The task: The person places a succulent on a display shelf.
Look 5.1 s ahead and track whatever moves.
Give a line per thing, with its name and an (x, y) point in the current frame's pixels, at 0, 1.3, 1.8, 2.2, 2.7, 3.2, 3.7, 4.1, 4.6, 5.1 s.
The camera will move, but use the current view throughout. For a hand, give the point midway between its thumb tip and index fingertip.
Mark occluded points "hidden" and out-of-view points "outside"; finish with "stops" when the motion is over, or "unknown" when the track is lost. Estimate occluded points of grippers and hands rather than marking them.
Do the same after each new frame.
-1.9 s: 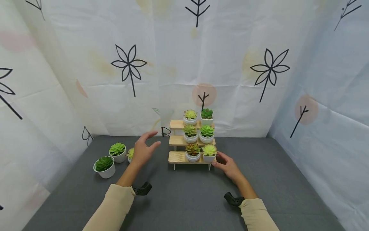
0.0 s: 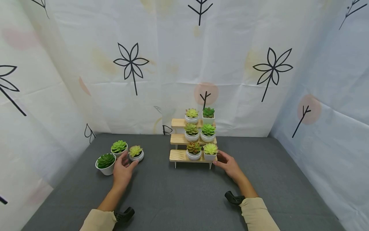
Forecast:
yellow-green succulent in ribbed white pot: (136, 153) (137, 152) (139, 150) (139, 150) (142, 152) (148, 151) (157, 150) (165, 151) (171, 151) (176, 150)
left hand: (130, 157) (134, 153) (136, 151) (137, 151) (139, 153) (146, 152) (155, 151) (163, 151) (170, 151) (174, 150)

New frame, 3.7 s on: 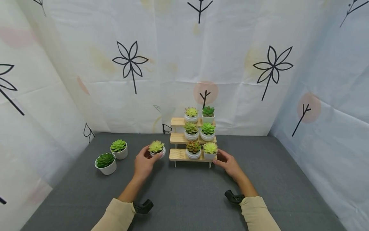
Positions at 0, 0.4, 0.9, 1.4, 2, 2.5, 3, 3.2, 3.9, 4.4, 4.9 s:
yellow-green succulent in ribbed white pot: (157, 150) (165, 150) (171, 150) (175, 149) stops
left hand: (155, 150) (162, 150) (169, 150) (173, 149) (173, 150) (162, 153) (145, 155) (139, 157) (120, 166) (104, 166) (99, 161)

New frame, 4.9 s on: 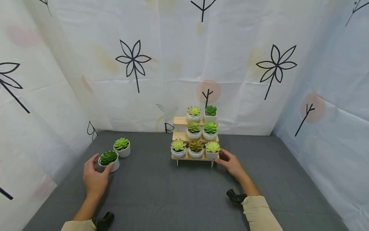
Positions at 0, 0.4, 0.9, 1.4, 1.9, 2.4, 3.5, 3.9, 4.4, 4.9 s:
dark green succulent in round white pot: (109, 161) (109, 161) (110, 163) (117, 159) (131, 151) (140, 146) (161, 131) (166, 128) (173, 130) (177, 130)
left hand: (103, 159) (103, 159) (105, 161) (112, 157) (127, 148) (137, 142) (158, 128) (164, 125) (171, 126) (173, 126)

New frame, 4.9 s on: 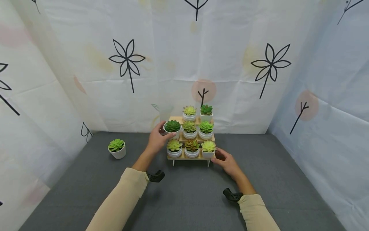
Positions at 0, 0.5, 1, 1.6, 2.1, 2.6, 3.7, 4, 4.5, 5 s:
left hand: (169, 127) (170, 127) (169, 128) (159, 132) (148, 140) (135, 146) (114, 154) (110, 152) stops

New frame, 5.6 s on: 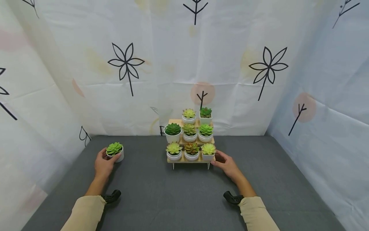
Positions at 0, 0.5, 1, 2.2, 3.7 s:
bright green succulent in round white pot: (115, 152) (115, 151) (121, 144) (138, 126) hidden
left hand: (109, 152) (109, 150) (115, 142) (135, 123) unknown

